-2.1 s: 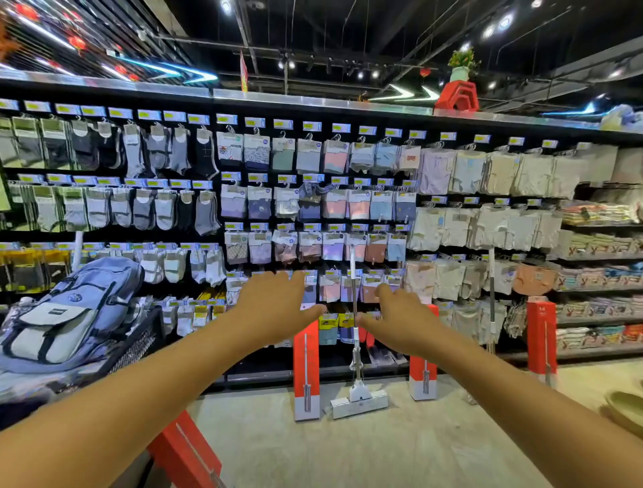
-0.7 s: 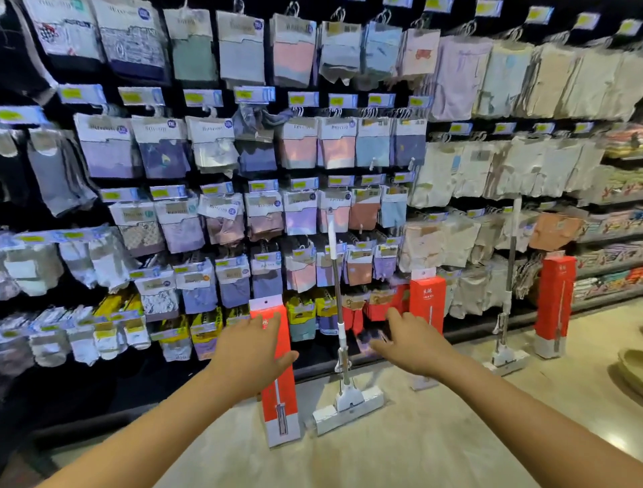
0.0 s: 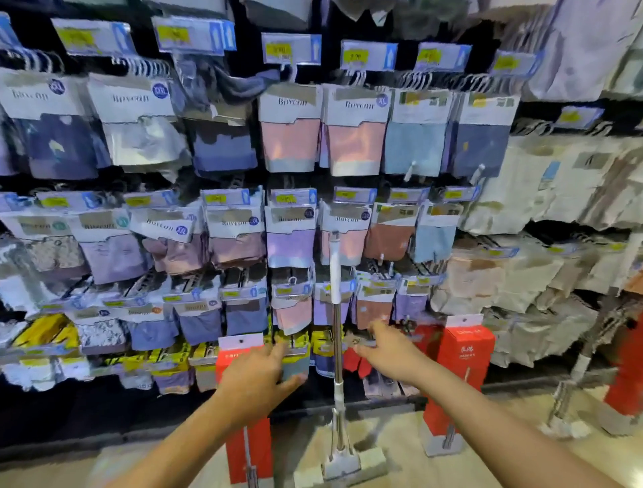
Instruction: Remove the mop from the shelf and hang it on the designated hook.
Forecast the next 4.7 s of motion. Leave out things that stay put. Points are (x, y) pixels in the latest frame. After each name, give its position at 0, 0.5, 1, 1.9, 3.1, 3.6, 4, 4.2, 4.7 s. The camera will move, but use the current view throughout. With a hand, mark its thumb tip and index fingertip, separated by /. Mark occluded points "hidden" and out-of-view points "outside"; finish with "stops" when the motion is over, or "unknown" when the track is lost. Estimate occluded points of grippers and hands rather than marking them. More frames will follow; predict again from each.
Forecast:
white sponge mop with steel pole: (338, 362) (338, 362) (332, 367) (339, 391) outside outside hidden hidden hidden
left hand: (310, 370)/(289, 334) (324, 276)/(315, 265) (348, 277)/(341, 269) (344, 292)/(346, 289) outside unknown
right hand: (351, 342)/(367, 335) (351, 271)/(357, 269) (350, 256)/(348, 250) (342, 276)/(336, 271) outside unknown

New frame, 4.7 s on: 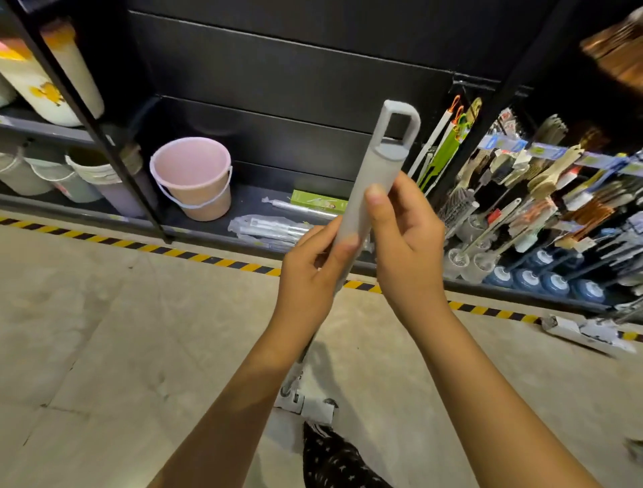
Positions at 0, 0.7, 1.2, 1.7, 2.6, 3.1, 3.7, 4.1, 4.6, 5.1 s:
white sponge mop with steel pole: (323, 312) (338, 170) (380, 30) outside outside outside outside outside outside outside
left hand: (353, 231)/(364, 208) outside outside outside outside outside outside outside outside outside
right hand: (369, 188)/(356, 179) outside outside outside outside outside outside outside outside outside

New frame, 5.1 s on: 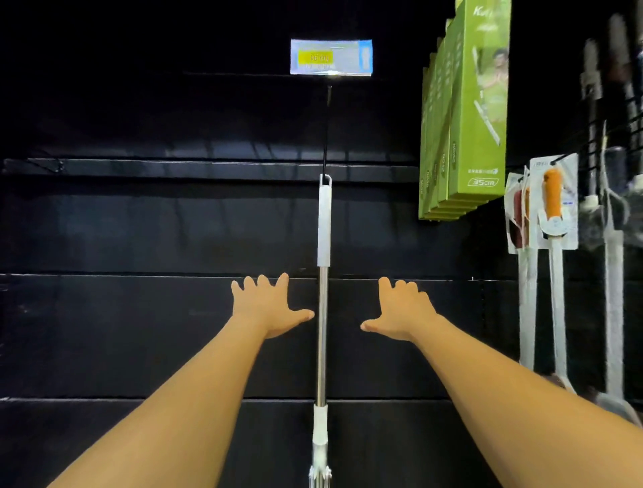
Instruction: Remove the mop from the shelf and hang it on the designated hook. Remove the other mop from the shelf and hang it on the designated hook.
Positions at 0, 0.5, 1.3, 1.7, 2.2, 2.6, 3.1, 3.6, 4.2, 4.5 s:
left hand: (312, 309)/(284, 271) outside/(264, 466) unknown
right hand: (361, 322)/(383, 279) outside unknown

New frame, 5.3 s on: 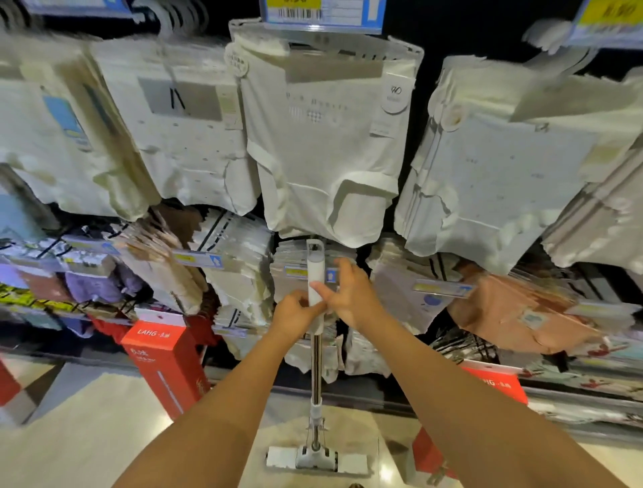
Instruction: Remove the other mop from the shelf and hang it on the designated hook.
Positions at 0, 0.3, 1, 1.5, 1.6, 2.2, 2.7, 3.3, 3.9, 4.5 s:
white sponge mop with steel pole: (316, 362) (316, 380) (317, 406) outside outside outside hidden hidden hidden hidden
left hand: (328, 302)/(316, 309) (320, 329)/(309, 332) (302, 372)/(308, 362) outside outside unknown
right hand: (312, 283)/(333, 270) (302, 303)/(312, 292) (285, 350)/(294, 339) outside outside unknown

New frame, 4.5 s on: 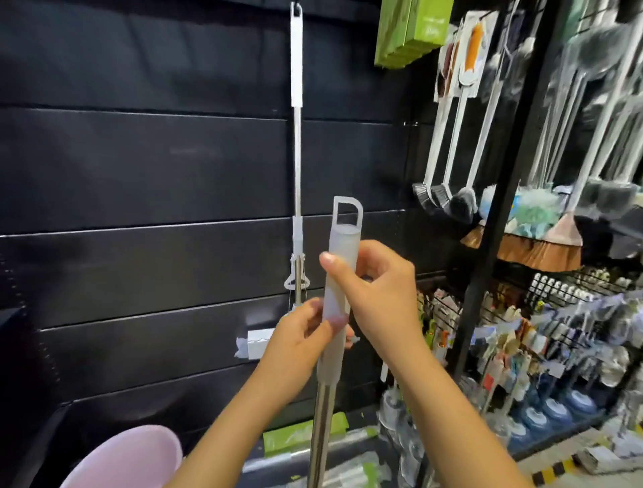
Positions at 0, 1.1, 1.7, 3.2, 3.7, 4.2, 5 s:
white sponge mop with steel pole: (321, 433) (322, 137) (329, 102) (300, 134) (302, 134) (303, 146) (303, 193)
left hand: (341, 311)/(350, 308) (348, 44)/(350, 60) (348, 4)/(347, 21) (309, 57)/(309, 71) (308, 61)/(307, 72) (304, 73)/(297, 81) (314, 138)/(298, 114)
right hand: (324, 252)/(332, 253) outside/(345, 17) outside (293, 20)/(300, 32) (293, 25)/(306, 32) (292, 42)/(305, 48) (328, 145)/(347, 132)

